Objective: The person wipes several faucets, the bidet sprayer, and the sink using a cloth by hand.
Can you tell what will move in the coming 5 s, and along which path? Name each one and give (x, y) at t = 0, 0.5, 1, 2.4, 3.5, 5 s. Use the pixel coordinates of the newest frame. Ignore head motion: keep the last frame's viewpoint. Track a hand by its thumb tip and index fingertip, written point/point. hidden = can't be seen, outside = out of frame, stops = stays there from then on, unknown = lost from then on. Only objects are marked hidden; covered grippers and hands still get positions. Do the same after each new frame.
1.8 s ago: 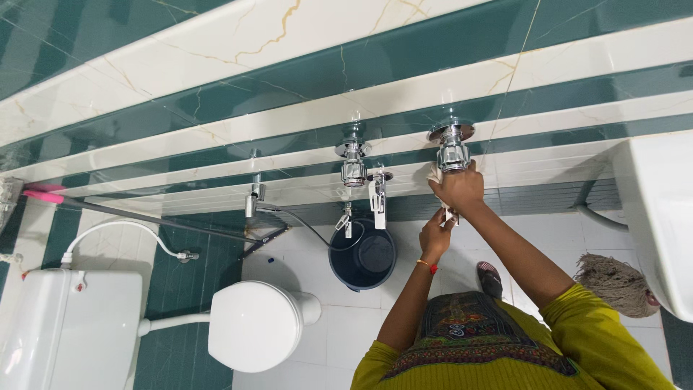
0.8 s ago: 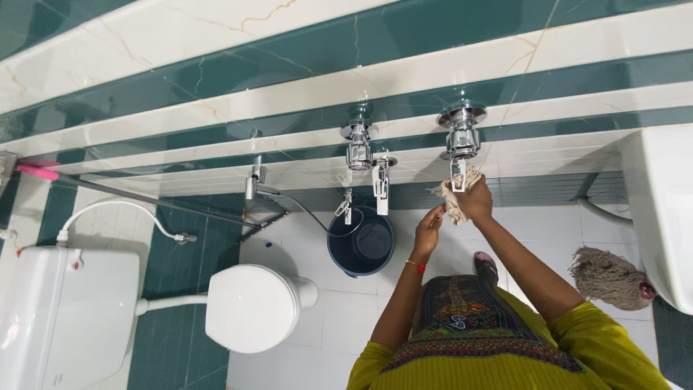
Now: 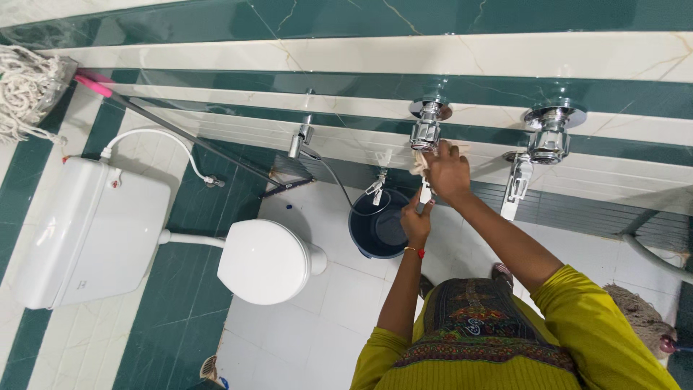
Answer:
beige cloth: (420, 165) (454, 174) (441, 162) (482, 157) (441, 193) (461, 110)
left hand: (434, 200)/(421, 188) (440, 202)/(426, 188) (441, 202)/(428, 187) (444, 204)/(429, 189) (440, 205)/(440, 199) (449, 199)/(440, 187)
right hand: (426, 175)/(426, 153) (451, 152)/(463, 153) (444, 161)/(449, 145) (435, 167)/(437, 160) (458, 203)/(447, 195) (466, 127)/(461, 104)

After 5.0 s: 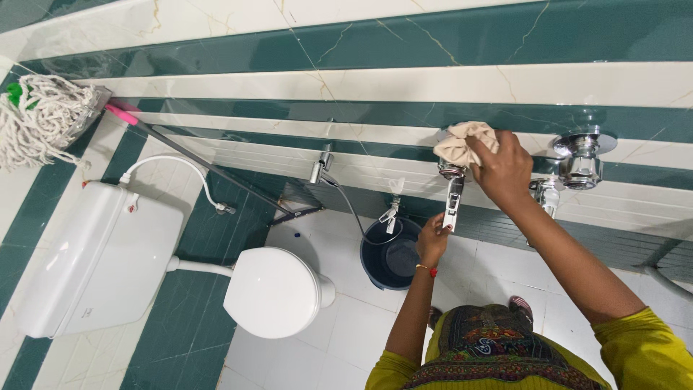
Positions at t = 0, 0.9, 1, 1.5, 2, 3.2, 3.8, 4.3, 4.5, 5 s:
beige cloth: (466, 143) (472, 155) (466, 162) (413, 183) (450, 139) (419, 219) (387, 230) (317, 223) (280, 212) (276, 213)
chrome bidet sprayer: (317, 172) (317, 172) (317, 172) (317, 172) (317, 172) (317, 172) (296, 170) (287, 177) (282, 181) (268, 192)
left hand: (452, 226)/(444, 214) (449, 227)/(442, 216) (449, 227)/(442, 216) (446, 224)/(435, 212) (449, 218)/(443, 207) (343, 194)/(329, 191) (328, 171)/(325, 174) (322, 187)/(324, 181) (324, 215)/(325, 203) (318, 225)/(316, 209)
right hand: (471, 159)/(466, 137) (477, 168)/(486, 145) (471, 167)/(478, 152) (428, 184)/(426, 167) (469, 154)/(454, 128) (436, 220)/(420, 205) (402, 228)/(388, 215) (330, 228)/(318, 210) (289, 223)/(276, 203) (275, 231)/(258, 211)

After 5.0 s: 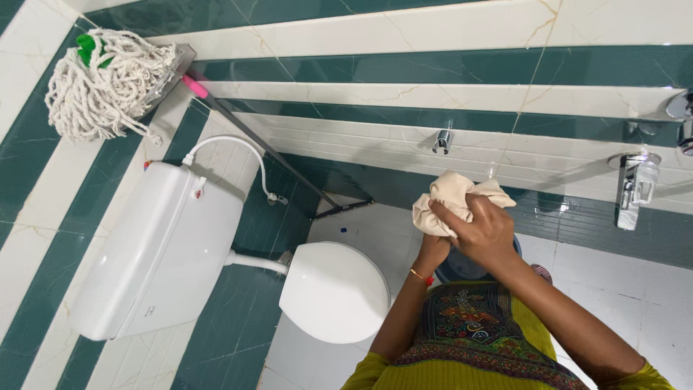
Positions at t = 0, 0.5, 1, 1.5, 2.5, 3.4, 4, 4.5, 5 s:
beige cloth: (453, 202) (459, 212) (447, 223) (458, 205) (477, 257) (444, 148) (445, 153) (439, 170) (451, 172)
chrome bidet sprayer: (433, 179) (430, 191) (416, 183) (439, 196) (359, 232) (357, 266) (364, 263) (364, 264) (381, 246)
left hand: (455, 223)/(451, 204) (429, 217)/(443, 222) (419, 207)/(427, 193) (449, 225)/(441, 205) (329, 253)/(391, 229) (351, 280)/(375, 257) (360, 276)/(381, 255) (360, 276)/(379, 255) (386, 255)/(387, 236)
right hand: (443, 224)/(435, 198) (456, 215)/(465, 188) (443, 228)/(451, 199) (438, 221)/(454, 190) (468, 257)/(469, 239) (437, 152)/(451, 134) (435, 157)/(460, 145) (443, 151)/(452, 149) (437, 159)/(456, 151)

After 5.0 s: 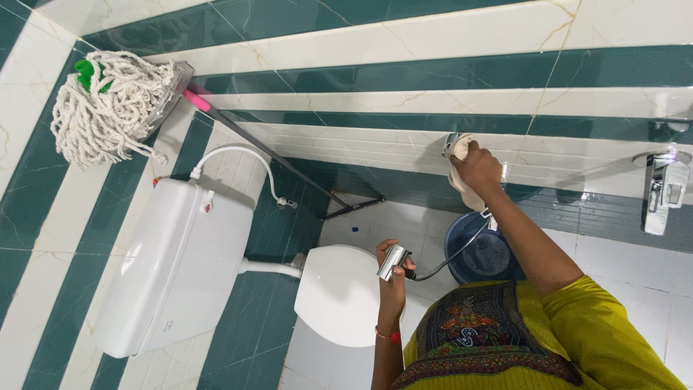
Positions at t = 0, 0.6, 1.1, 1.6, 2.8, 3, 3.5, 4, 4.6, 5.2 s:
beige cloth: (463, 169) (486, 224) (534, 252) (527, 261) (479, 204) (485, 208) (483, 223) (491, 225) (541, 282) (599, 217)
chrome bidet sprayer: (393, 262) (439, 179) (450, 159) (447, 170) (415, 181) stops
left hand: (399, 267)/(399, 245) (450, 186)/(435, 177) (462, 169)/(444, 158) (457, 185)/(440, 174) (430, 348)/(423, 345) (430, 353)/(426, 353) (435, 342)/(436, 341) (439, 345)/(439, 345) (442, 324)/(439, 326) (445, 299)/(439, 301)
right hand: (448, 156)/(469, 147) (471, 207)/(487, 200) (519, 229)/(538, 228) (520, 242)/(541, 230) (474, 215)/(473, 205) (481, 215)/(491, 202) (481, 237)/(471, 231) (486, 216)/(486, 197) (546, 303)/(547, 273) (593, 239)/(592, 217)

